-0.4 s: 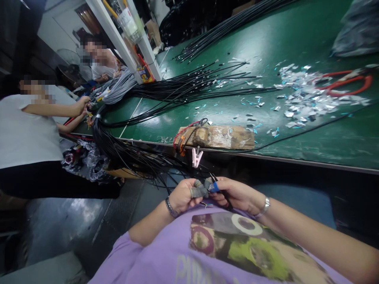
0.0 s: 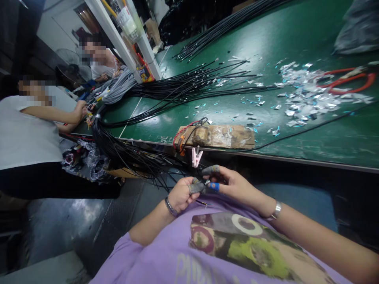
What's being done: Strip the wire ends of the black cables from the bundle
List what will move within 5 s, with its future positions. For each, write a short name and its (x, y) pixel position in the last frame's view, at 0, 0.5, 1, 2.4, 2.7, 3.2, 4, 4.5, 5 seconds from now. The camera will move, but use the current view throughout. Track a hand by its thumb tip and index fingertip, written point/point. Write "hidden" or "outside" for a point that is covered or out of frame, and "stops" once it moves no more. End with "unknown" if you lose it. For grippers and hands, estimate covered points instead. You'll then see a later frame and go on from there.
black cable: (207, 185) (209, 192) (206, 184) (206, 189) (204, 191) (197, 192) (202, 195) (189, 174) (193, 174)
left hand: (207, 184)/(197, 188) (216, 194)/(205, 195) (207, 184)/(200, 189) (207, 196)/(198, 190) (207, 196)/(198, 191) (196, 196)/(193, 192) (200, 200)/(200, 195) (187, 171)/(187, 169) (191, 171)/(188, 170)
right hand: (208, 185)/(204, 176) (214, 190)/(211, 188) (205, 181)/(207, 181) (206, 188)/(216, 192) (201, 195)/(210, 198) (209, 171)/(215, 177) (205, 198)/(208, 199) (196, 153)/(202, 166) (195, 149)/(201, 164)

